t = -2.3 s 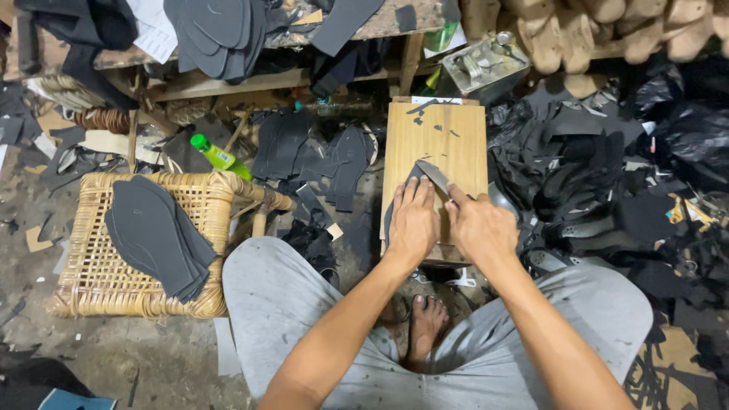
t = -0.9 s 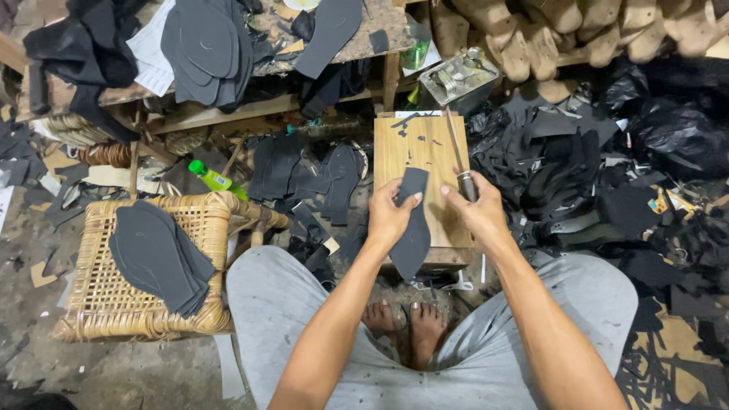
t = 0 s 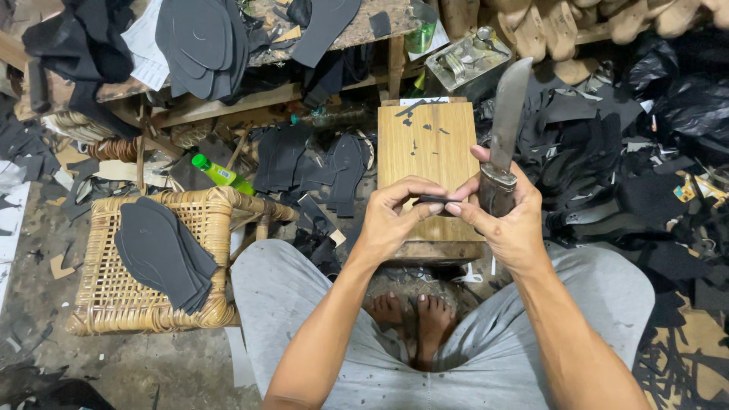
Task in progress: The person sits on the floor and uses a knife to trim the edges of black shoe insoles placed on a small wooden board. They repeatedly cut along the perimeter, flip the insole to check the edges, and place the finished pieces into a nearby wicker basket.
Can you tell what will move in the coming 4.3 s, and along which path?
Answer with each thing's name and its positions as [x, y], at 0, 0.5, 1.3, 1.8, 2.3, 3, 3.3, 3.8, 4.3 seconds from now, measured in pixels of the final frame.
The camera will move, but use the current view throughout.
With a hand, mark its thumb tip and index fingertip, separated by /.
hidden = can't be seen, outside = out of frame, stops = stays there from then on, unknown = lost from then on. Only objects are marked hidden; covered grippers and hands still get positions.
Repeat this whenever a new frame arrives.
large knife with dark handle: [501, 148] [499, 147] [515, 142] [459, 185] [449, 196] [444, 196] [437, 195] [440, 179] [438, 183]
black shoe insole: [435, 202] [436, 213] [441, 239] [417, 226] [420, 217] stops
left hand: [435, 208]/[440, 196] [434, 198]/[433, 196] [439, 209]/[443, 200] [413, 191]/[401, 168] [428, 200]/[418, 180] stops
right hand: [452, 206]/[475, 151] [453, 200]/[475, 148] [475, 184]/[488, 141] [458, 208]/[467, 175] [455, 216]/[455, 198] [445, 217]/[448, 196] [441, 214]/[443, 193] [441, 196]/[443, 177] [437, 200]/[440, 180]

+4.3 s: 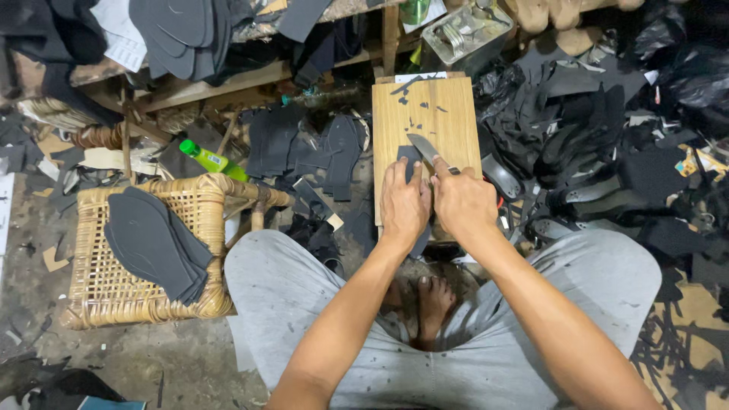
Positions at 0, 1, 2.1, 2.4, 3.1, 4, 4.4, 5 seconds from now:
large knife with dark handle: [436, 163] [440, 168] [459, 176] [460, 175] [456, 175] [436, 166] [452, 150] [482, 130]
black shoe insole: [415, 199] [416, 193] [404, 188] [403, 188] [403, 186] [393, 182] [402, 199] [432, 189]
left hand: [423, 184]/[416, 163] [426, 187]/[419, 164] [425, 190]/[423, 164] [427, 191]/[424, 164] [426, 191]/[423, 164] [420, 185]/[416, 161] [406, 175]/[383, 141] [423, 182]/[428, 176]
right hand: [435, 181]/[438, 160] [447, 186]/[446, 166] [465, 192]/[464, 174] [465, 192]/[464, 174] [463, 190]/[462, 170] [438, 179]/[440, 160] [433, 156]/[445, 144] [441, 189]/[457, 129]

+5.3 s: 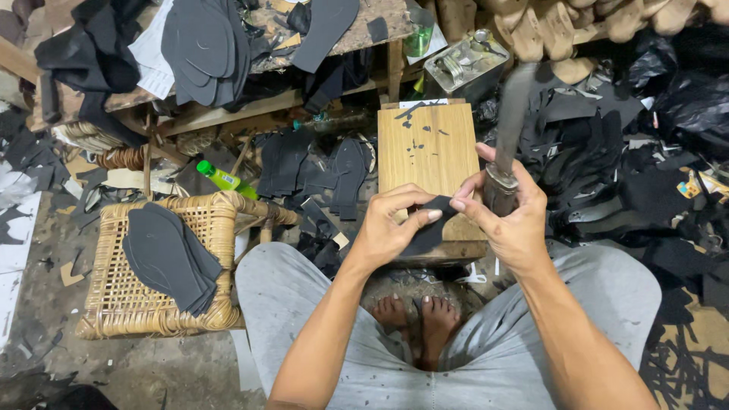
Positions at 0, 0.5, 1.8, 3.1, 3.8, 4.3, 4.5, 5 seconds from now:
large knife with dark handle: [505, 154] [538, 139] [542, 146] [526, 128] [503, 146] [493, 152] [484, 150] [491, 156]
black shoe insole: [427, 225] [426, 245] [432, 250] [149, 250] [118, 0] [199, 36] stops
left hand: [435, 213]/[437, 203] [436, 211]/[440, 203] [440, 267]/[440, 261] [163, 261]/[133, 250] [145, 37]/[99, 16] [214, 165]/[192, 149] [277, 127]/[276, 114] [309, 47]/[310, 48]
right hand: [455, 202]/[480, 147] [500, 168]/[506, 140] [504, 160]/[521, 138] [488, 145]/[504, 117] [474, 160]/[487, 139] [468, 167]/[476, 146] [461, 167]/[469, 145] [465, 172]/[474, 150]

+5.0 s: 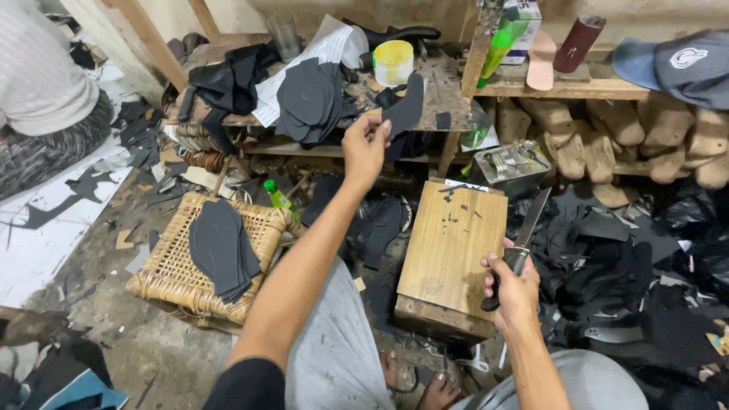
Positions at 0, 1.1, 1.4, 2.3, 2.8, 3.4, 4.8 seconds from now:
large knife with dark handle: [518, 249] [504, 257] [509, 251] [495, 257] [486, 267] [487, 277] [494, 285]
black shoe insole: [403, 109] [441, 256] [427, 234] [454, 251] stops
left hand: [386, 119]/[386, 120] [462, 297]/[446, 261] [441, 265]/[420, 231] [461, 280]/[445, 249] [471, 288]/[458, 251] [476, 292]/[466, 256] [474, 285]/[451, 242]
right hand: [491, 256]/[503, 240] [494, 268]/[503, 248] [495, 266]/[508, 245] [488, 266]/[501, 245] [485, 291]/[499, 267] [487, 301]/[502, 277] [502, 307]/[506, 284]

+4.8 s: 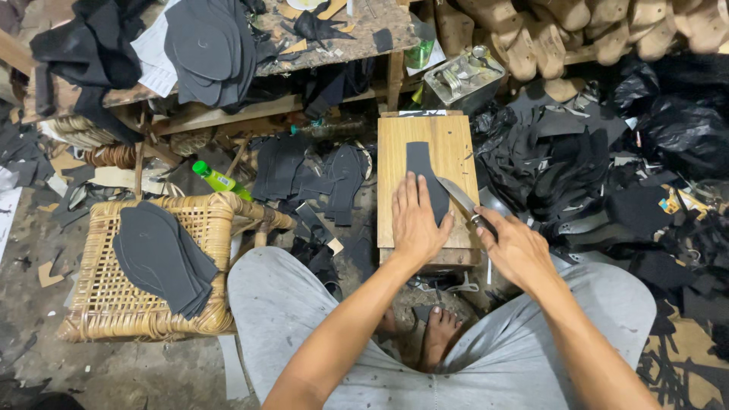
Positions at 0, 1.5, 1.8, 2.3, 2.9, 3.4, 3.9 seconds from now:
large knife with dark handle: [469, 210] [454, 202] [453, 200] [451, 196] [446, 196] [444, 194] [442, 191]
left hand: [449, 215]/[417, 177] [452, 212]/[421, 180] [451, 214]/[420, 181] [451, 224]/[430, 184] [434, 277]/[441, 213] stops
right hand: [481, 229]/[480, 206] [460, 225]/[462, 201] [455, 225]/[459, 202] [452, 216]/[456, 195] [445, 218]/[450, 196] [442, 217]/[447, 194] [440, 215]/[446, 192]

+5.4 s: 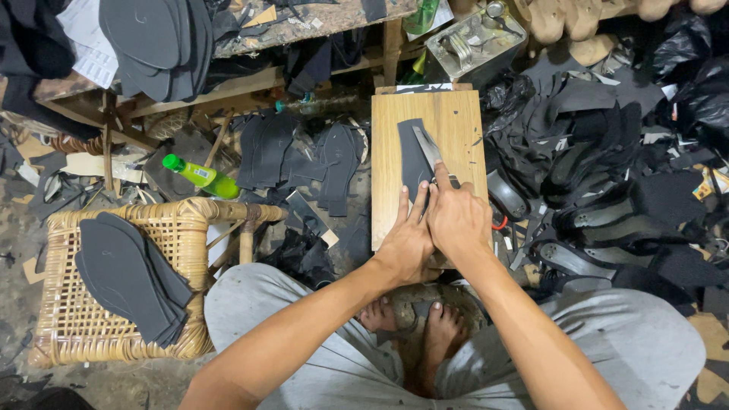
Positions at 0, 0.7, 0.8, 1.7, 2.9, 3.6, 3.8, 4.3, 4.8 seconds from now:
large knife with dark handle: [435, 162] [439, 171] [447, 176] [450, 179] [439, 156] [438, 153] [437, 151] [436, 150] [445, 123]
black shoe insole: [416, 165] [422, 166] [421, 166] [422, 167] [419, 165] [417, 164] [416, 164] [416, 163] [430, 170]
right hand: [432, 189]/[441, 162] [439, 199]/[446, 173] [446, 206]/[452, 179] [448, 206]/[455, 181] [434, 184]/[446, 161] [431, 180]/[445, 156] [430, 179]/[443, 155] [427, 175]/[442, 152] [449, 127]/[449, 131]

